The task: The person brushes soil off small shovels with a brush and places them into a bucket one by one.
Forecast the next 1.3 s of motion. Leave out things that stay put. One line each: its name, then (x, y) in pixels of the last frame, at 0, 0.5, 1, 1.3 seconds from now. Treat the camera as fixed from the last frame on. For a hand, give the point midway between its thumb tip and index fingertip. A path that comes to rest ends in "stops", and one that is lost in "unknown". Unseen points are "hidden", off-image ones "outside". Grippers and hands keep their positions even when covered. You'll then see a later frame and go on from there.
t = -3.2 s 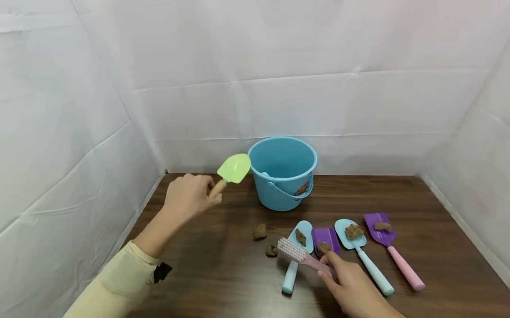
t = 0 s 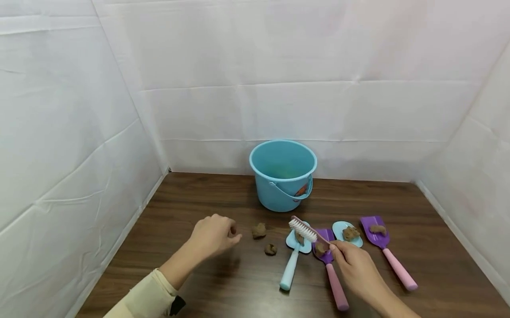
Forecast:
pink scrub brush: (308, 231) (308, 229) (314, 229) (319, 233)
left hand: (239, 235) (250, 246) (276, 253) (290, 261)

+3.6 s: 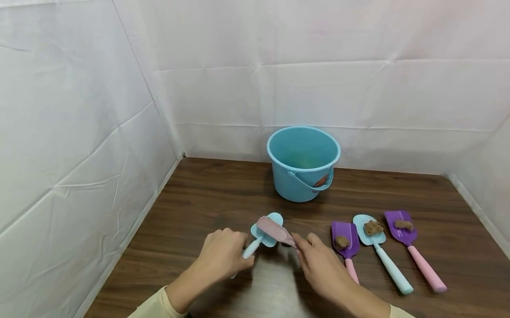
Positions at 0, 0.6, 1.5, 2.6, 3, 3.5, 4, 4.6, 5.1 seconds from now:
pink scrub brush: (277, 233) (274, 238) (273, 238) (289, 225) (278, 230) (293, 220) (304, 216) (299, 227) (279, 252)
left hand: (246, 253) (248, 254) (251, 253) (249, 253) (248, 252) (251, 254) (250, 248) (250, 242) (255, 243)
right hand: (296, 238) (291, 242) (290, 242) (304, 232) (296, 236) (308, 226) (319, 227) (315, 235) (296, 254)

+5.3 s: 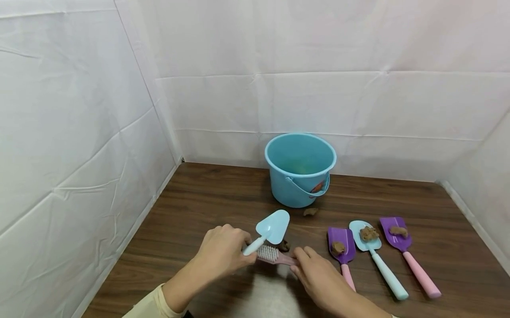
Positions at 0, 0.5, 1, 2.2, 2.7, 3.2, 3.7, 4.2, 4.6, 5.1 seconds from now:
pink scrub brush: (276, 257) (298, 238) (294, 243) (293, 244) (281, 251) (301, 228) (294, 245) (303, 224) (307, 221) (317, 232)
left hand: (253, 248) (253, 251) (252, 247) (257, 248) (256, 246) (257, 249) (258, 250) (257, 253) (255, 251) (254, 236)
right hand: (291, 260) (305, 243) (304, 248) (302, 248) (300, 254) (313, 238) (304, 247) (318, 233) (323, 231) (336, 244)

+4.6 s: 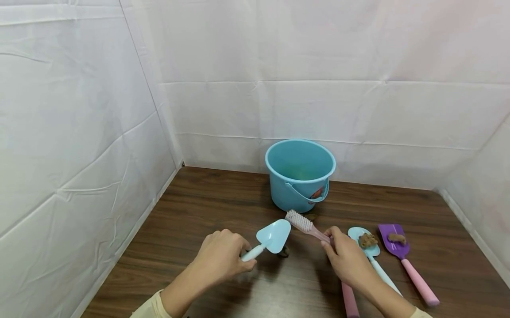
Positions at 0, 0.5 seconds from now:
pink scrub brush: (306, 226) (316, 237)
light blue pointed shovel: (265, 244) (263, 230)
left hand: (255, 255) (254, 239)
right hand: (322, 236) (335, 249)

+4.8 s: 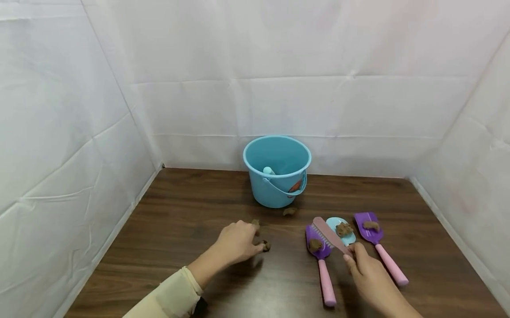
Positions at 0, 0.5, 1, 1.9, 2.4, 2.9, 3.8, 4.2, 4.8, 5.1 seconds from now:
pink scrub brush: (330, 235) (349, 240) (370, 247) (364, 245) (346, 242) (295, 235) (265, 237) (288, 221) (267, 241) (281, 230)
purple shovel with pink handle: (321, 259) (321, 259) (322, 252) (317, 249) (301, 245) (270, 238) (254, 242) stops
rounded brown soil clump: (315, 246) (315, 246) (315, 246) (315, 239) (302, 232) (274, 224) (262, 222) (275, 220) hidden hidden
left hand: (263, 240) (300, 253) (335, 276) (312, 268) (296, 253) (263, 245) (243, 252) (246, 251) stops
right hand: (343, 251) (362, 255) (384, 264) (379, 262) (360, 257) (310, 248) (282, 246) (300, 232) (283, 248) (296, 239)

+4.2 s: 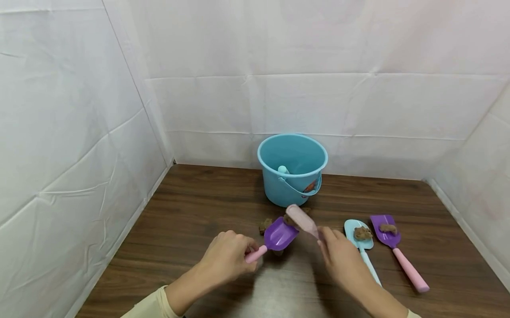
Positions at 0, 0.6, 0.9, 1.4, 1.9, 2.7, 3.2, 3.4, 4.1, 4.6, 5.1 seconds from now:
pink scrub brush: (304, 222) (282, 242) (297, 231) (282, 241) (308, 225) (307, 226) (294, 235) (306, 228) (319, 224) (316, 223) (286, 251)
right hand: (317, 233) (299, 250) (312, 240) (302, 249) (319, 235) (318, 237) (311, 245) (319, 240) (331, 236) (330, 236) (299, 255)

